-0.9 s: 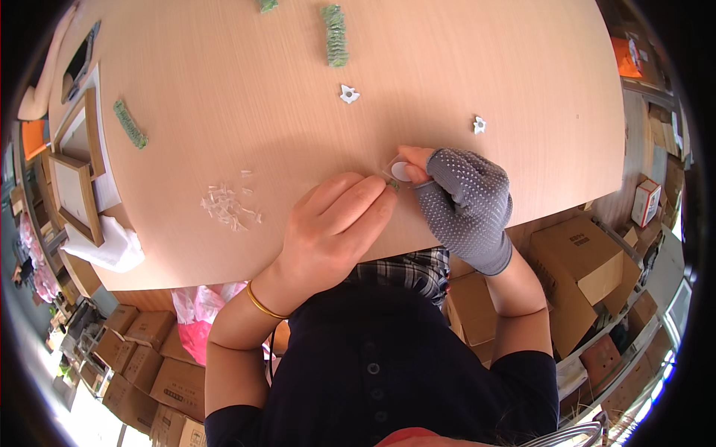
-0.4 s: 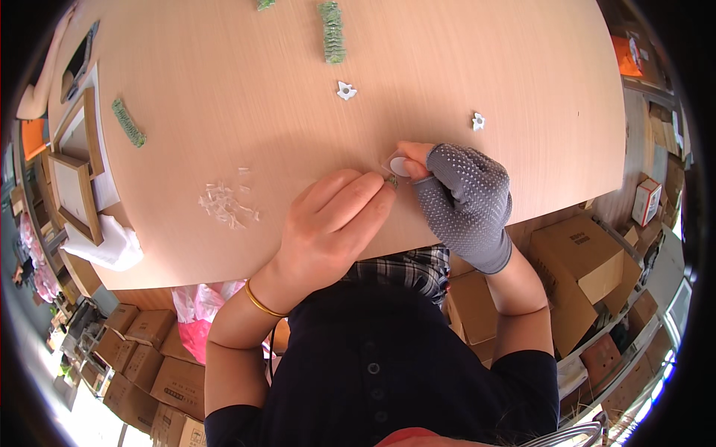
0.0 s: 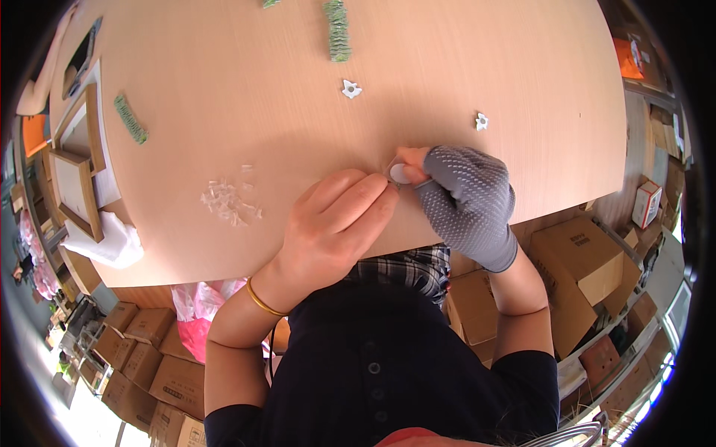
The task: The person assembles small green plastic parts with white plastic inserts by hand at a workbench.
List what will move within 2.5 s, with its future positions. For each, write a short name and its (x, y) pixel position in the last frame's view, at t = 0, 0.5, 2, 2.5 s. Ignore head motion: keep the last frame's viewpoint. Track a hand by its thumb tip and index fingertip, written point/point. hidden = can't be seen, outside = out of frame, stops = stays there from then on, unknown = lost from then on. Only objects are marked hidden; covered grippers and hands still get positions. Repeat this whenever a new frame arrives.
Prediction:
small square tool with round white disc: (399, 173) (498, 130) (398, 160) (399, 165)
small green and white part: (393, 186) hidden (470, 101) (470, 101)
small green and white part: (351, 88) (351, 88) (384, 176) (386, 174)
left hand: (375, 208)/(387, 190) (413, 152)/(433, 142) (361, 195)/(375, 179) (371, 198)/(381, 185)
right hand: (414, 178)/(409, 157) (510, 133)/(501, 109) (408, 160)/(404, 139) (408, 170)/(406, 142)

